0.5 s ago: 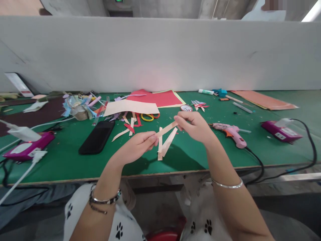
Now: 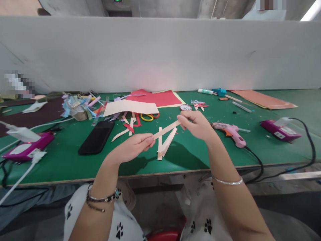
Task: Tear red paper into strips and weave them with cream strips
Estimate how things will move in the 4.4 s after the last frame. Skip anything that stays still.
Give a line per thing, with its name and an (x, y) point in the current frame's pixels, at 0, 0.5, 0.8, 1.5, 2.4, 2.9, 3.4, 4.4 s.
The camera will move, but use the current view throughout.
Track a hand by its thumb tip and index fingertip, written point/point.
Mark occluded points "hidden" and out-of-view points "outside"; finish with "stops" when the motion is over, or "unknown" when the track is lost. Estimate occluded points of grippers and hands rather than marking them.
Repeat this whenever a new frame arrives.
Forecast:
cream paper strip: (167, 129) (165, 127) (171, 141) (169, 141) (177, 131) stops
cream paper sheet: (130, 107) (130, 107) (130, 107) (130, 107) (130, 107) (130, 107) (130, 102) (130, 101)
left hand: (155, 138)/(150, 149) (146, 137)/(143, 146) (141, 136)/(137, 146) (167, 153)/(166, 138) (162, 145)/(163, 141) (165, 145)/(166, 135) (162, 146)/(162, 137) (164, 146)/(164, 135)
right hand: (178, 117)/(185, 129) (183, 113)/(191, 125) (179, 122)/(189, 131) (177, 129)/(174, 131) (134, 117)/(135, 119) (132, 114)/(134, 114) (136, 112)/(136, 113) (127, 113)/(123, 112)

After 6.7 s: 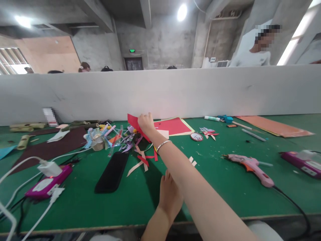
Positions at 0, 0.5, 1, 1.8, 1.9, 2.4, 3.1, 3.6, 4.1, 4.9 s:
large red paper sheet: (138, 126) (147, 114) (173, 104) (197, 121) (204, 114) (221, 132) (184, 177) (188, 199) (198, 214) (195, 218)
cream paper strip: (194, 164) (194, 164) (194, 164) (168, 158) (170, 163) (177, 165) hidden hidden (177, 167) (177, 167)
cream paper strip: hidden (174, 164) (174, 164) (160, 179) (159, 180) (172, 184) hidden hidden (184, 173) (184, 173)
cream paper strip: (191, 159) (191, 159) (191, 159) (168, 155) (168, 160) hidden hidden hidden hidden hidden
lavender paper strip: hidden (132, 113) (153, 116) hidden hidden hidden (171, 133) (159, 142) (158, 136) hidden
left hand: (179, 181)/(183, 173) (178, 183)/(181, 177) (187, 188)/(194, 179) (162, 163)/(163, 158) (163, 166)/(162, 156) (168, 170)/(168, 161) (139, 151)/(144, 148) (148, 148)/(150, 147) (154, 144)/(156, 145) unknown
right hand: (142, 119)/(140, 121) (156, 95)/(153, 97) (208, 91)/(201, 96) (226, 100)/(217, 102) (238, 97)/(228, 100) (290, 120)/(268, 120) (226, 159)/(224, 163) (225, 174)/(234, 179) (229, 180)/(223, 180) (225, 183)/(222, 186)

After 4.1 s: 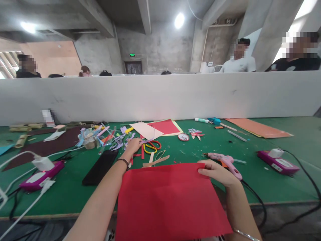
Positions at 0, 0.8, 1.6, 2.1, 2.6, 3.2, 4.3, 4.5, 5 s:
large red paper sheet: (170, 202) (167, 205) (167, 203) (172, 165) (166, 185) (147, 180) (162, 186) (160, 189) (163, 198)
lavender paper strip: (145, 136) hidden (102, 121) hidden hidden hidden hidden hidden hidden
right hand: (195, 172)/(193, 172) (192, 174)/(192, 178) (192, 174)/(192, 177) (200, 153)/(200, 154) (190, 155)/(186, 156) (171, 163)/(171, 163) (182, 160)/(185, 168) (180, 160)/(183, 169) (147, 163)/(143, 164)

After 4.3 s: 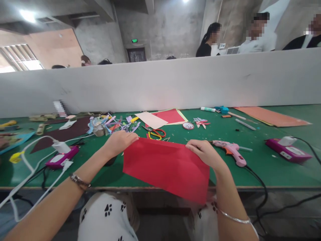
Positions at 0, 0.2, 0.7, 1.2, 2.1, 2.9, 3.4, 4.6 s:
large red paper sheet: (167, 167) (164, 170) (167, 176) (164, 175) (157, 174) (151, 185) (144, 178) (155, 185)
left hand: (138, 137)/(134, 140) (131, 140)/(129, 143) (139, 146)/(137, 151) (135, 144)/(133, 153) (122, 145)/(120, 156) (142, 137)/(147, 139) (151, 130)/(153, 136) (156, 126)/(152, 136)
right hand: (186, 145)/(189, 153) (184, 146)/(187, 153) (152, 146)/(148, 148) (164, 145)/(163, 149) (203, 142)/(201, 146) (152, 135)/(154, 141) (157, 129)/(163, 136) (158, 128)/(162, 137)

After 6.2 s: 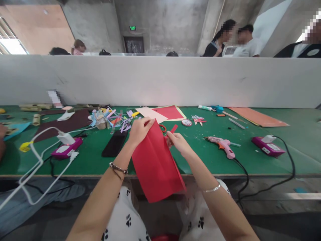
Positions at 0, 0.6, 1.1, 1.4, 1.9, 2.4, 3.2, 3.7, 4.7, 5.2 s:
large red paper sheet: (156, 163) (158, 163) (157, 160) (157, 160) (156, 158) (156, 156) (155, 154) (152, 150) (150, 147) (150, 146)
torn red paper strip: (173, 130) (171, 128) (176, 133) (174, 131) (177, 140) (173, 139) (176, 141) (179, 141) (185, 144) (178, 139)
left hand: (154, 119)/(152, 127) (152, 118)/(150, 126) (151, 118)/(148, 126) (149, 117)/(147, 125) (147, 116)/(146, 123) (144, 115)/(144, 122) (141, 114)/(140, 121) (136, 111)/(134, 119) (132, 109)/(131, 118) (131, 109)/(130, 118)
right hand: (164, 129)/(166, 143) (162, 134)/(167, 145) (163, 137)/(169, 149) (163, 137)/(170, 148) (162, 140)/(166, 150) (164, 141)/(171, 152) (167, 143)/(176, 154) (173, 140)/(172, 152) (175, 141)/(180, 153) (173, 143)/(179, 152)

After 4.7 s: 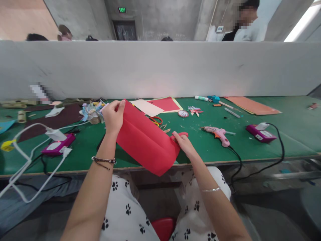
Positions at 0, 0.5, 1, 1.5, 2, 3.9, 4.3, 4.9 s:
large red paper sheet: (146, 139) (145, 138) (143, 137) (143, 137) (143, 137) hidden (122, 125) (124, 125)
torn red paper strip: (182, 135) (174, 130) (180, 133) (181, 133) (180, 132) (182, 133) (182, 132) (167, 128)
left hand: (123, 100)/(123, 110) (122, 100)/(122, 109) (118, 99)/(118, 109) stops
right hand: (172, 132)/(177, 144) (169, 134)/(175, 143) (175, 132)/(176, 142) (171, 135)/(181, 144) (170, 134)/(179, 144) (181, 134)/(180, 141) (181, 138)/(179, 134) (165, 144)/(166, 148)

